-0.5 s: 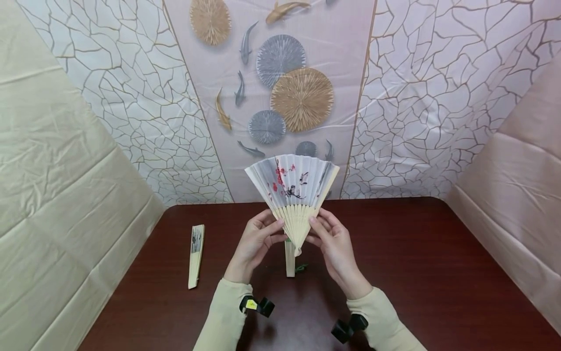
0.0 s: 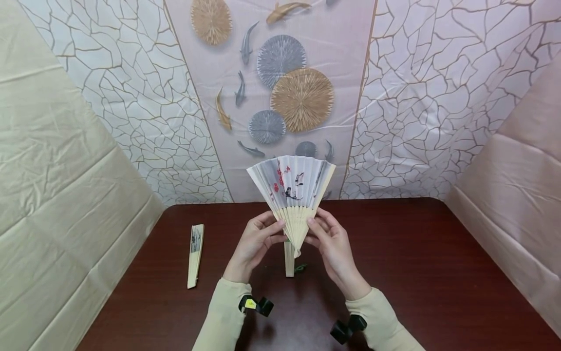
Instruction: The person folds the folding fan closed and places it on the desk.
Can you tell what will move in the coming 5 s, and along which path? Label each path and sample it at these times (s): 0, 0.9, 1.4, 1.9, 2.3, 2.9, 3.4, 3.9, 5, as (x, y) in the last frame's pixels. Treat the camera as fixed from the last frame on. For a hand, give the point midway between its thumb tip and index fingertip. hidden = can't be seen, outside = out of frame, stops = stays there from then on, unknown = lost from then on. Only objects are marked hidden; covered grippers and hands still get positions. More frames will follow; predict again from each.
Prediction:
white folding fan with red blossoms: (293, 199) (296, 206) (296, 206) (296, 206) (297, 208) (295, 211) (296, 212) (294, 215) (296, 218)
right hand: (315, 213) (314, 219) (314, 220) (315, 217) (313, 219) (308, 221) (306, 222) (302, 225) (302, 228)

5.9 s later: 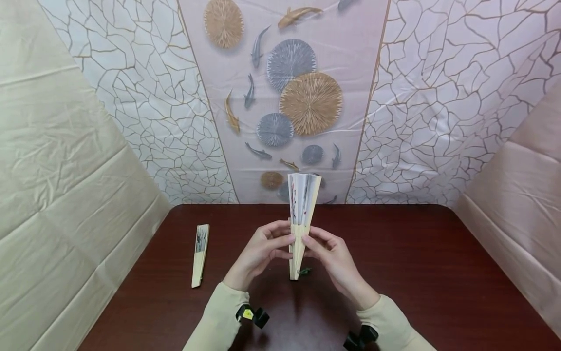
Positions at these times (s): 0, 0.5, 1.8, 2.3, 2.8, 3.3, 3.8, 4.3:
white folding fan with red blossoms: (301, 224) (302, 226) (316, 231) (341, 236) (360, 244) (376, 247) (382, 257) (382, 263)
left hand: (301, 230) (303, 231) (318, 235) (342, 242) (359, 253) (366, 268) (368, 276) (368, 280)
right hand: (307, 232) (306, 233) (327, 222) (359, 207) (381, 210) (402, 218) (409, 232) (411, 239)

